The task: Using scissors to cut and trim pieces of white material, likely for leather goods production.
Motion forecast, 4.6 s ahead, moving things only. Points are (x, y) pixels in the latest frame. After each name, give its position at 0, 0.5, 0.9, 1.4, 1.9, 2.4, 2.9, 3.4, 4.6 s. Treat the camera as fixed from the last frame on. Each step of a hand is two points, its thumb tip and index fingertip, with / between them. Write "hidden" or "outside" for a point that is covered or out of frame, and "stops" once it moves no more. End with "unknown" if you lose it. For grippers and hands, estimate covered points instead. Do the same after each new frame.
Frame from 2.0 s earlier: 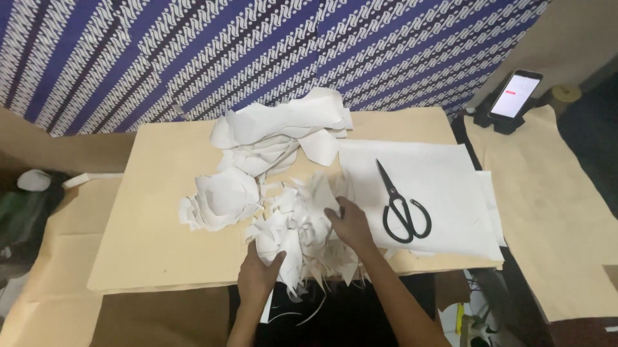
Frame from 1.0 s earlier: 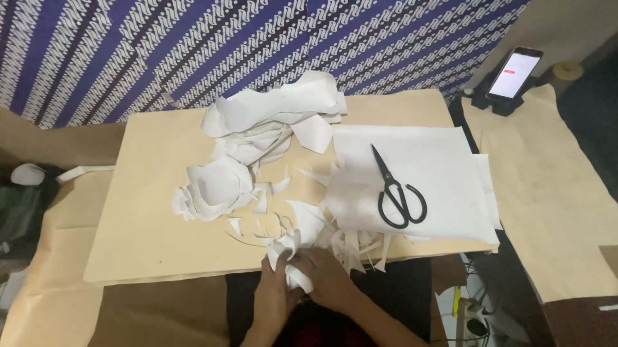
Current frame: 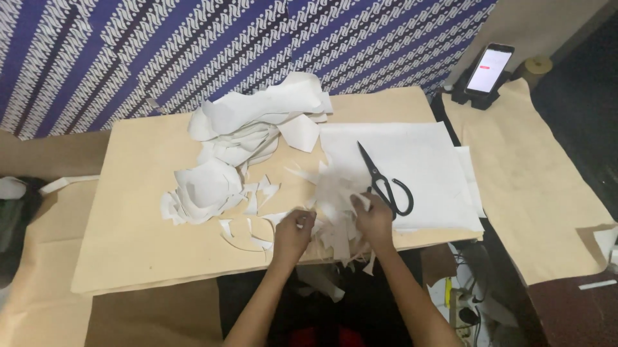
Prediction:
bunch of white scraps: (333, 220) (326, 211) (315, 215) (308, 232) (314, 227) (318, 251) (307, 275) hidden hidden
left hand: (314, 215)/(310, 218) (296, 199)/(292, 198) (273, 196)/(276, 195) (324, 195)/(318, 171) (306, 190)/(304, 182) (315, 271)/(319, 241) (300, 261)/(299, 266) (284, 246)/(269, 231) (276, 227)/(282, 206)
right hand: (352, 199)/(358, 197) (366, 195)/(373, 194) (359, 198)/(366, 197) (314, 250)/(317, 239) (334, 251)/(344, 241) (321, 281)/(316, 259) (312, 259)/(314, 257) (283, 222)/(277, 211) (322, 274)/(324, 264)

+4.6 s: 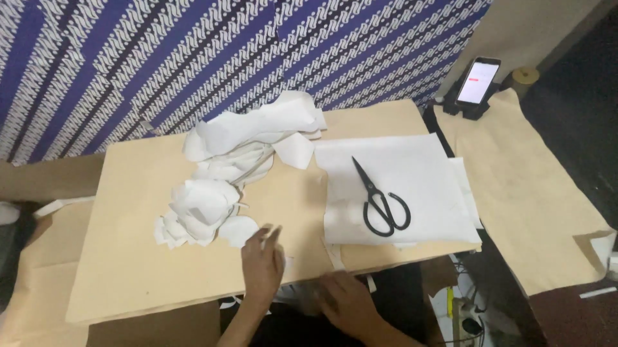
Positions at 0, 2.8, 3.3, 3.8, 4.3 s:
black scissors: (376, 197) (376, 197) (374, 197) (404, 202) (408, 291)
right hand: (321, 296)/(322, 285) (373, 267)/(368, 255) (376, 224)/(381, 218) (396, 224)/(397, 215) (408, 314)/(396, 315)

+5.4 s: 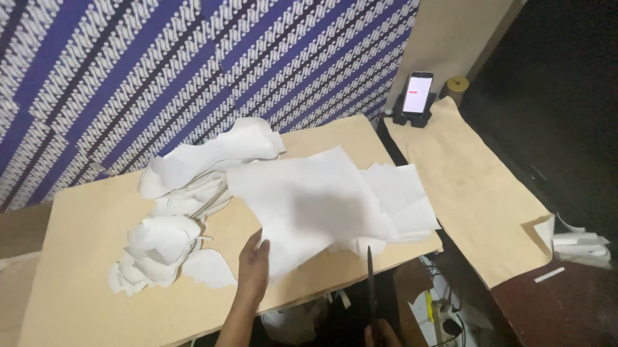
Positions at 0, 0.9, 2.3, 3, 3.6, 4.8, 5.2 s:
black scissors: (373, 301) (338, 327) (326, 323) (319, 306) (320, 307) (323, 274) (320, 273)
large white sheet: (309, 205) (309, 216) stops
left hand: (264, 240)/(263, 228) (297, 277)/(286, 261) (301, 286)/(289, 273) (302, 292)/(293, 279) (295, 290)/(290, 278) (279, 284)/(275, 271) (282, 281)/(278, 267)
right hand: (369, 325)/(367, 334) (341, 337)/outside (312, 334)/outside (320, 313)/(324, 337) (312, 314)/(320, 333) (329, 279)/(342, 298) (331, 289)/(351, 298)

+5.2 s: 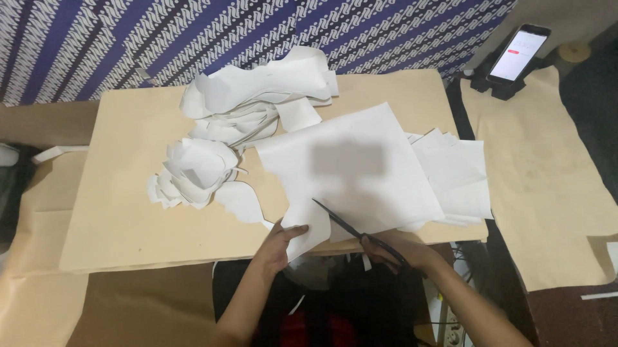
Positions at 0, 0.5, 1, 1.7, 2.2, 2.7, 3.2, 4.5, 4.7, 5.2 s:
black scissors: (358, 235) (358, 235) (358, 235) (345, 228) (335, 226) (329, 229) (313, 238) (328, 257) (330, 249) (330, 252)
large white sheet: (350, 173) (349, 175) (350, 177) (349, 177) (350, 171) (349, 175) (349, 178) (367, 188) (374, 180) (366, 187)
left hand: (310, 228)/(307, 213) (309, 229)/(306, 215) (306, 229)/(304, 216) (309, 231)/(307, 217) (299, 203)/(301, 208) (296, 209)/(298, 209) (290, 204)/(294, 202) (296, 286)/(307, 281) (325, 237)/(319, 217) (322, 239)/(322, 232)
right hand: (362, 251)/(378, 264) (354, 244)/(377, 263) (354, 239)/(380, 262) (339, 232)/(364, 254) (333, 225)/(338, 246) (326, 229)/(323, 245) (316, 236)/(316, 274) (348, 300)/(347, 314) (340, 295)/(344, 312) (338, 257)/(330, 263)

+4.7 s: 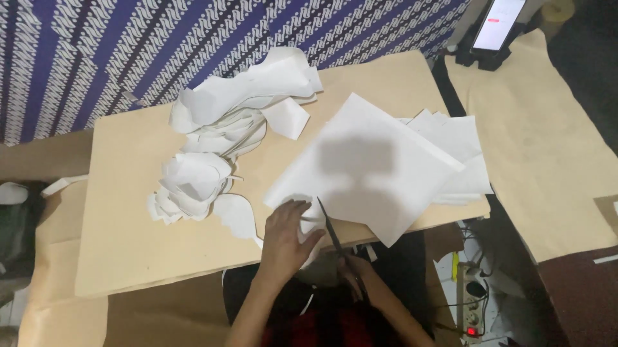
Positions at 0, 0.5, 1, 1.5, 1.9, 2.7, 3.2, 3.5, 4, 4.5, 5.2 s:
black scissors: (337, 247) (333, 249) (330, 248) (328, 247) (327, 238) (327, 238) (325, 231) (323, 232) (329, 236) (326, 221) (329, 226)
left hand: (321, 234)/(313, 214) (319, 236)/(318, 229) (320, 237)/(315, 230) (317, 238)/(313, 232) (315, 241)/(312, 239) (313, 242)/(311, 242) (315, 241)/(310, 242) (292, 202)/(284, 192) (280, 175)/(287, 173) (277, 174)/(281, 182) (276, 168)/(270, 163)
right hand: (353, 292)/(360, 309) (342, 253)/(335, 260) (329, 253)/(326, 257) (337, 293)/(350, 300) (337, 272)/(341, 284) (329, 257)/(331, 274) (321, 235)/(321, 255) (320, 227)/(316, 249) (338, 237)/(330, 273) (336, 222)/(331, 255) (348, 224)/(321, 257)

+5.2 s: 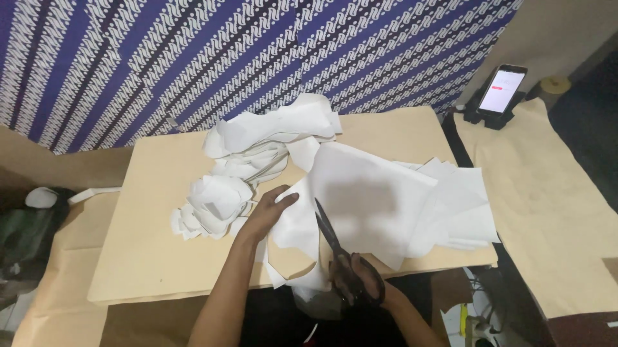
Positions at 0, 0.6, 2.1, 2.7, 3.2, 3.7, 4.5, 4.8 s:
black scissors: (340, 254) (340, 250) (341, 243) (337, 243) (389, 250) (409, 233) (354, 287) (355, 283)
large white sheet: (365, 202) (364, 203) (367, 208) (367, 208) (350, 208) stops
curved white cutout: hidden (295, 236) (297, 234) (294, 238) (212, 159) (361, 212) (298, 211) (300, 217)
left hand: (296, 194)/(289, 190) (302, 191)/(301, 184) (307, 196)/(302, 193) (306, 201)/(301, 204) (190, 170)/(204, 165) (367, 240)/(369, 231) (326, 220)/(270, 192) (326, 227)/(257, 198)
right hand: (359, 253)/(330, 284) (359, 269)/(348, 278) (339, 260)/(348, 269) (340, 271)/(335, 271) (381, 276)/(381, 276) (364, 242)/(380, 248) (349, 318)/(350, 295) (357, 310)/(353, 296)

